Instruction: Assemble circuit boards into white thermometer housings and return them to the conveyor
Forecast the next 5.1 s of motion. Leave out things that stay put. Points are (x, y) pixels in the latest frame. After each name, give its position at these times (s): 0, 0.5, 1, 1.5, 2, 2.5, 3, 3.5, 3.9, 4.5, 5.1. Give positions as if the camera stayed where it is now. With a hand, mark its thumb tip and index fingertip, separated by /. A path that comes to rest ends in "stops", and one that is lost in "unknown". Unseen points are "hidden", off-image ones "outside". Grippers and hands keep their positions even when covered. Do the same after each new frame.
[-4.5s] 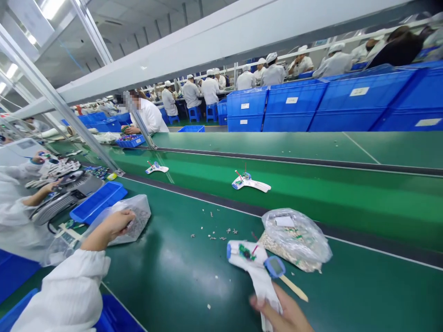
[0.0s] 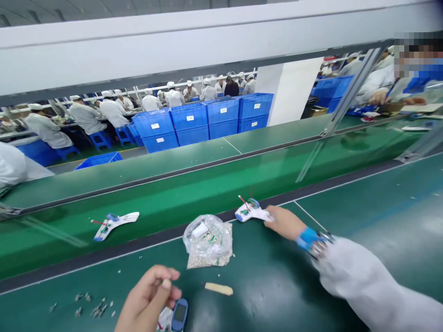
white thermometer housing with blue display: (168, 319) (168, 319) (168, 319) (168, 319) (168, 319) (168, 319) (168, 319) outside outside (170, 308) (178, 308)
white thermometer housing with circuit board: (253, 213) (269, 237) stops
left hand: (173, 272)/(173, 280) (219, 316)/(207, 298) (227, 319)/(211, 306) (258, 324)/(239, 308) (245, 323)/(244, 314) outside outside outside outside outside outside
right hand: (262, 218)/(263, 214) outside/(204, 321) (217, 329)/outside (245, 323)/(249, 313) (246, 325)/(239, 319) outside outside outside outside outside outside

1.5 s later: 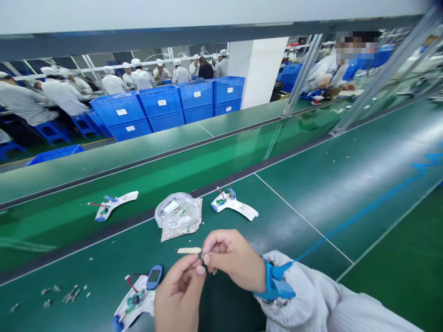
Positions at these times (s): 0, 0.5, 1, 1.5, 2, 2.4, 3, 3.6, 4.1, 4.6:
white thermometer housing with blue display: (138, 301) (138, 301) (138, 301) (138, 301) (142, 304) (143, 296) (133, 269) (137, 266) stops
left hand: (207, 259)/(196, 255) (201, 264)/(201, 258) (202, 268)/(207, 273) (201, 278)/(203, 298) (180, 304)/(166, 298) (163, 317)/(155, 321) (168, 304)/(164, 292) (166, 310)/(171, 298) (170, 308)/(174, 298) (170, 306)/(175, 290)
right hand: (198, 261)/(204, 255) (196, 261)/(194, 260) (196, 274)/(191, 282) (201, 281)/(198, 296) (197, 281)/(199, 293) (188, 299)/(190, 307) (154, 291)/(151, 306) (160, 287)/(158, 302) (164, 287)/(162, 302) (169, 281)/(169, 291)

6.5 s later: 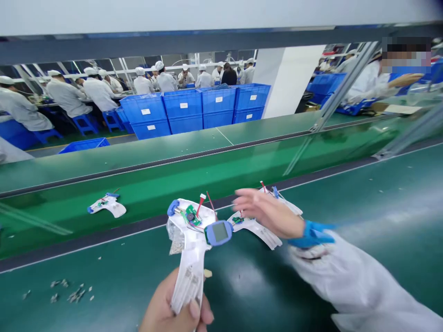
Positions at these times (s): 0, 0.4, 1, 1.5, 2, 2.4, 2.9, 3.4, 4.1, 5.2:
white thermometer housing with blue display: hidden (217, 260) (190, 262) (174, 256) (182, 239) (184, 244) (181, 245) (180, 248) (184, 260) (230, 166)
white thermometer housing with circuit board: (107, 204) (107, 204) (107, 204) (107, 204) (107, 204) (107, 204) (107, 204) (107, 204) (107, 204) (184, 209)
right hand: (244, 195)/(237, 195) (214, 214)/(190, 222) (194, 226)/(187, 208) (181, 253)/(187, 261) (201, 206)/(193, 205) (185, 239)/(190, 257) (189, 237)/(198, 258) (195, 251)/(210, 264) (200, 263)/(213, 277) (206, 212)/(198, 204)

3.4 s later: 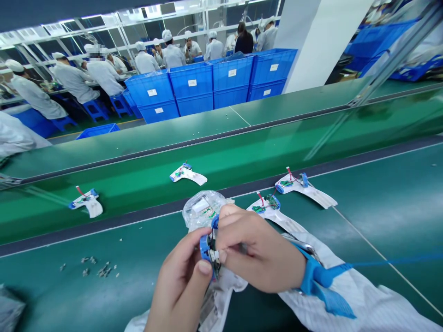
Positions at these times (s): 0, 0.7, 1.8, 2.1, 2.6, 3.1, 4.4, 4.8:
white thermometer housing with blue display: (220, 277) (217, 275) (261, 147) stops
white thermometer housing with circuit board: (188, 174) (188, 174) (200, 197) (220, 225) (188, 264) (197, 258) (175, 298) (180, 299)
left hand: (210, 252)/(211, 230) (217, 268)/(213, 240) (161, 221)/(167, 213) (157, 271)/(176, 220) (170, 268)/(157, 245) (198, 253)/(190, 246) (169, 224)/(175, 227) (184, 231)/(189, 230)
right hand: (220, 248)/(240, 266) (225, 260)/(242, 278) (224, 200)/(215, 192) (229, 268)/(216, 257) (229, 277)/(213, 324) (189, 247)/(198, 256) (197, 269)/(179, 258) (193, 310)/(206, 314)

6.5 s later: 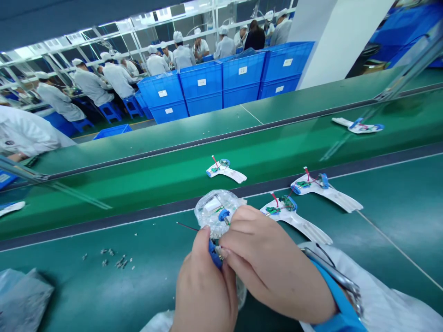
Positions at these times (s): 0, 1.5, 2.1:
white thermometer housing with circuit board: (227, 258) (223, 176) (223, 176)
white thermometer housing with circuit board: (225, 171) (241, 158) (230, 302)
left hand: (215, 252)/(205, 230) (207, 238)/(208, 224) (213, 256)/(229, 249)
right hand: (225, 245)/(236, 269) (248, 166)/(250, 160) (258, 274)/(229, 262)

